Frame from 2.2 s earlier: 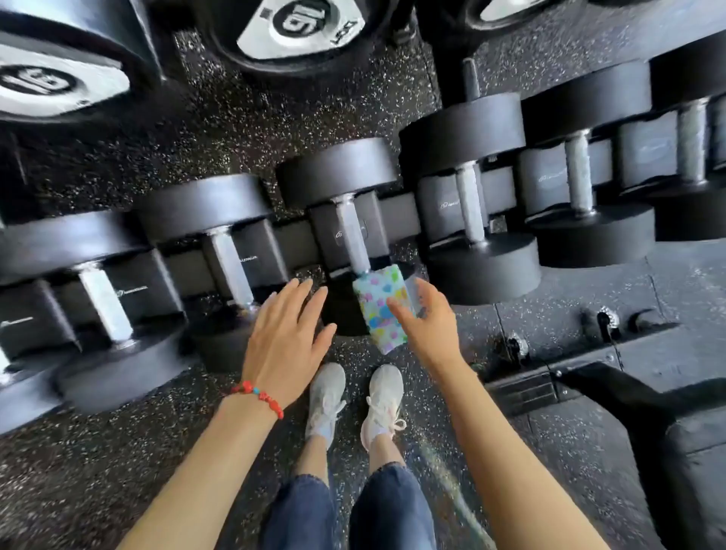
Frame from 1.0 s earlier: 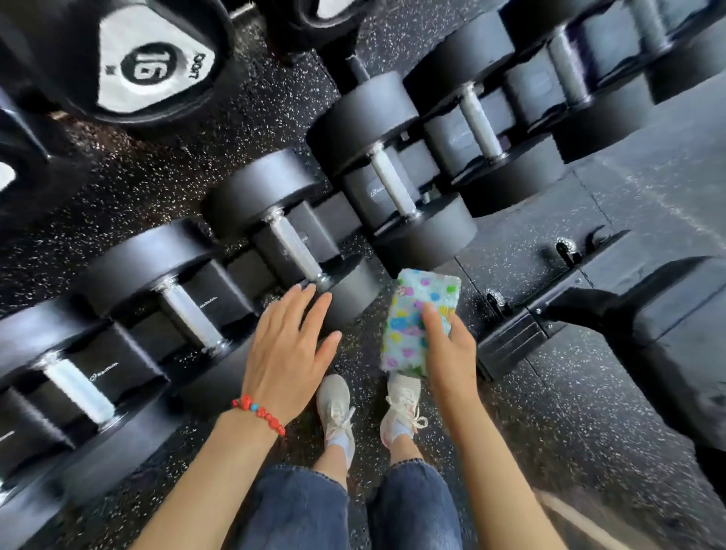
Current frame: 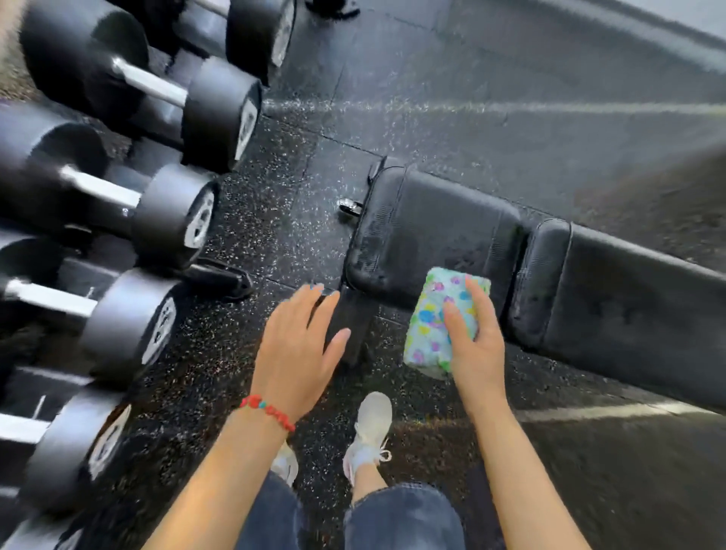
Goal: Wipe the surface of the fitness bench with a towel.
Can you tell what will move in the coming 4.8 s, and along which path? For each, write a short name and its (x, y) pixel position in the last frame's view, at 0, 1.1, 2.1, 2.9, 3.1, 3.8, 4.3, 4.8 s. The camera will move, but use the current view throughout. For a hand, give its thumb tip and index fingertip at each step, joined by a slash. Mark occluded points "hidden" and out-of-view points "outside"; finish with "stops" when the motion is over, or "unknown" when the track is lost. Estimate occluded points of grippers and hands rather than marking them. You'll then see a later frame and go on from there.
light blue towel with colorful dots: (445, 320) (383, 236) (457, 221) (482, 259) (469, 297) (443, 236) (482, 234) (452, 279)
left hand: (342, 324)/(328, 297) (336, 228)/(337, 211) (397, 234)/(399, 206) (411, 233)/(419, 206) (412, 233)/(419, 205) (384, 225)/(386, 198) stops
right hand: (445, 303)/(463, 276) (373, 225)/(392, 214) (450, 210)/(467, 207) (474, 247)/(494, 246) (462, 284)/(479, 284) (438, 225)/(452, 219) (473, 219)/(492, 211) (447, 267)/(461, 261)

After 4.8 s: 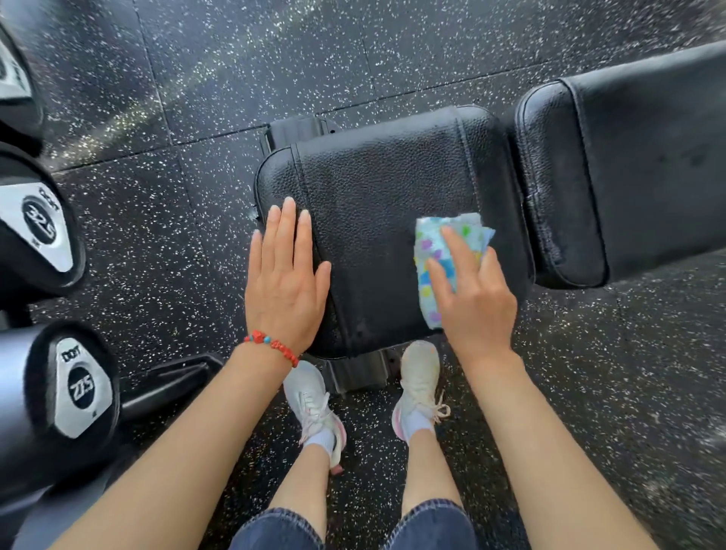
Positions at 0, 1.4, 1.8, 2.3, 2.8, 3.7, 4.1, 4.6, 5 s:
light blue towel with colorful dots: (449, 266) (589, 218) (579, 162) (568, 141) (671, 212) (669, 145) outside outside (697, 135)
left hand: (319, 255)/(297, 211) (498, 221)/(470, 182) (493, 219)/(472, 180) (495, 218)/(471, 179) (598, 178)/(575, 137) (593, 180)/(572, 136) (599, 177)/(568, 137) (646, 163)/(615, 123) (641, 165)/(612, 124)
right hand: (433, 256)/(446, 231) (576, 205)/(572, 185) (565, 155)/(572, 132) (567, 128)/(559, 118) (654, 205)/(661, 178) (667, 135)/(660, 121) outside outside (695, 119)/(682, 107)

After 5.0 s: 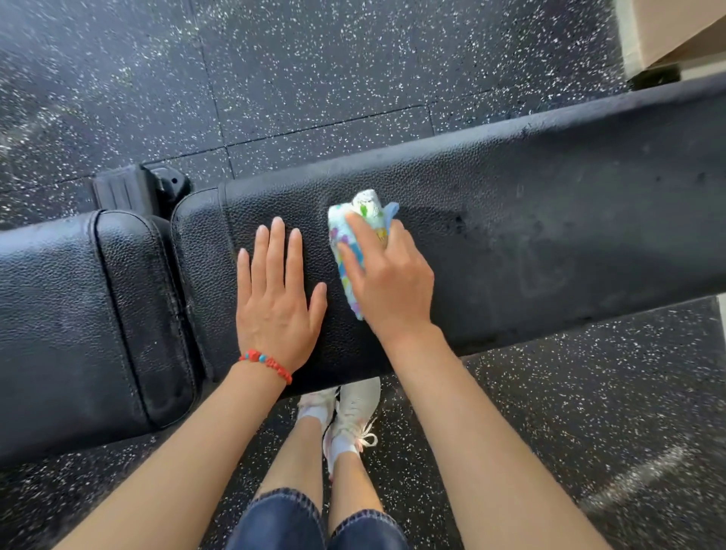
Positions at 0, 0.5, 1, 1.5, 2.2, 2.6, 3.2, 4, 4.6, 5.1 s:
light blue towel with colorful dots: (361, 249) (394, 220) (506, 209) (522, 241) (548, 273) (622, 243) (638, 202) outside outside outside
left hand: (317, 274)/(286, 229) (335, 268)/(307, 223) (388, 248)/(363, 201) (387, 248)/(362, 201) (496, 226)/(480, 179) (508, 218)/(486, 174) (555, 213)/(540, 165) (588, 201)/(572, 153) (630, 190)/(618, 140) (681, 194)/(678, 143)
right hand: (344, 236)/(351, 217) (391, 212)/(398, 187) (487, 206)/(492, 178) (511, 236)/(518, 212) (540, 262)/(537, 240) (618, 231)/(618, 210) (635, 192)/(635, 170) outside outside outside

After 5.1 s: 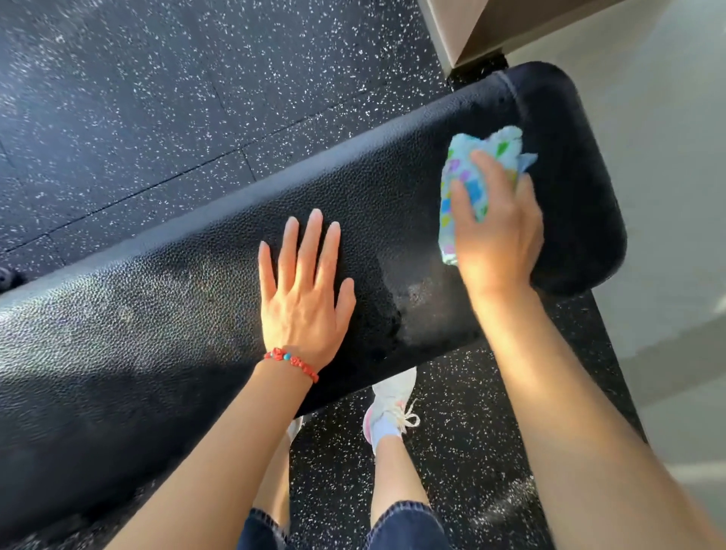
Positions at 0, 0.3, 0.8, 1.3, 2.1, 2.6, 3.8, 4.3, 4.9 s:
light blue towel with colorful dots: (480, 191) (424, 249) (354, 332) (368, 338) (525, 169) (560, 119) outside outside outside
left hand: (344, 274)/(328, 221) (342, 272)/(327, 220) (300, 303)/(293, 255) (323, 307)/(316, 255) (435, 262)/(423, 205) (460, 228)/(448, 175) (602, 499)/(592, 409) outside outside
right hand: (456, 183)/(472, 154) (417, 245)/(422, 214) (347, 316)/(344, 297) (375, 329)/(365, 313) (519, 159)/(528, 134) (547, 112)/(550, 80) outside outside unknown

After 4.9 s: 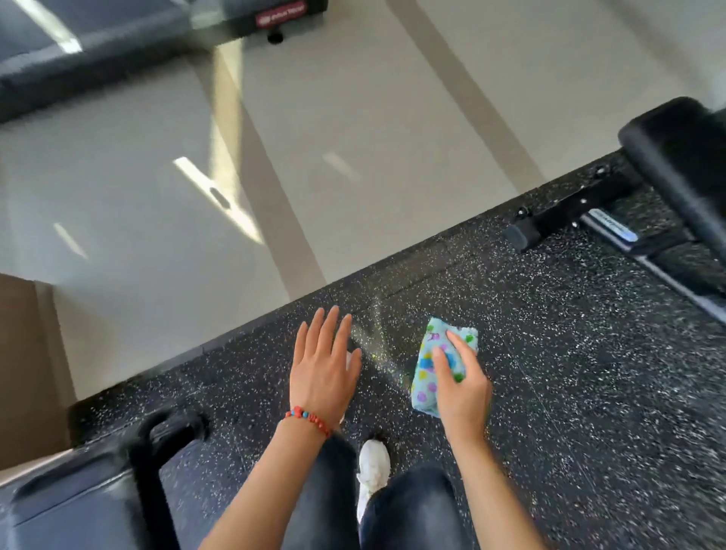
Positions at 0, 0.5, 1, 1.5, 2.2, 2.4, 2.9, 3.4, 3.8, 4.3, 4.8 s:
light blue towel with colorful dots: (442, 365) (491, 283) (615, 207) outside outside outside (690, 146) (694, 125) (675, 123) (668, 122) (713, 137)
left hand: (356, 348)/(344, 327) (417, 231)/(412, 219) (549, 148)/(536, 141) (693, 59)/(669, 63) outside/(710, 53) (720, 66)/(698, 72) (651, 121)/(651, 113) (649, 124)/(640, 118) (632, 132)/(631, 124) (642, 125)/(641, 118) (660, 133)/(666, 125)
right hand: (437, 346)/(444, 331) (491, 266)/(504, 256) (617, 190)/(628, 187) outside outside outside (689, 139)/(694, 142) (695, 117)/(698, 119) (675, 117)/(675, 118) (668, 117)/(669, 117) (714, 129)/(720, 132)

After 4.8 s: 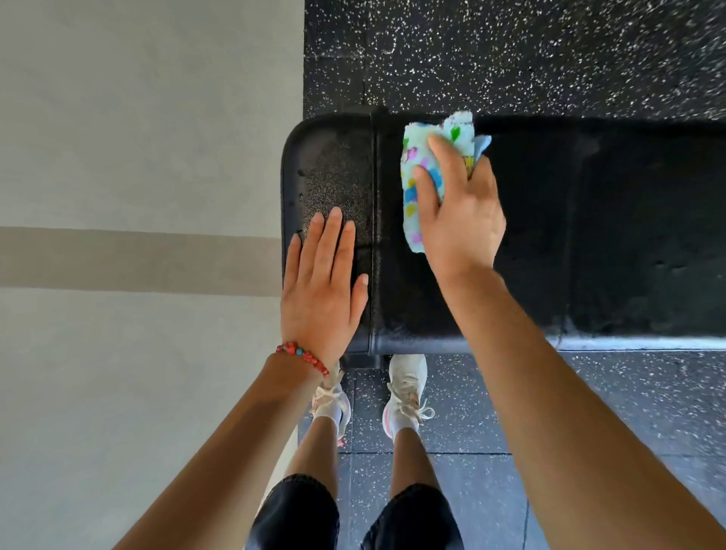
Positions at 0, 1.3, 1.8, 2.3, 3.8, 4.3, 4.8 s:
light blue towel with colorful dots: (439, 179) (537, 238) (580, 188) (609, 214) (697, 216) outside outside
left hand: (357, 266)/(343, 222) (421, 260)/(408, 214) (488, 261)/(482, 214) (533, 263)/(525, 217) (577, 238)/(565, 193) (578, 234)/(564, 189) (636, 245)/(626, 197)
right hand: (423, 165)/(436, 144) (521, 225)/(537, 202) (566, 174)/(578, 149) (603, 204)/(601, 186) (701, 193)/(720, 175) outside outside

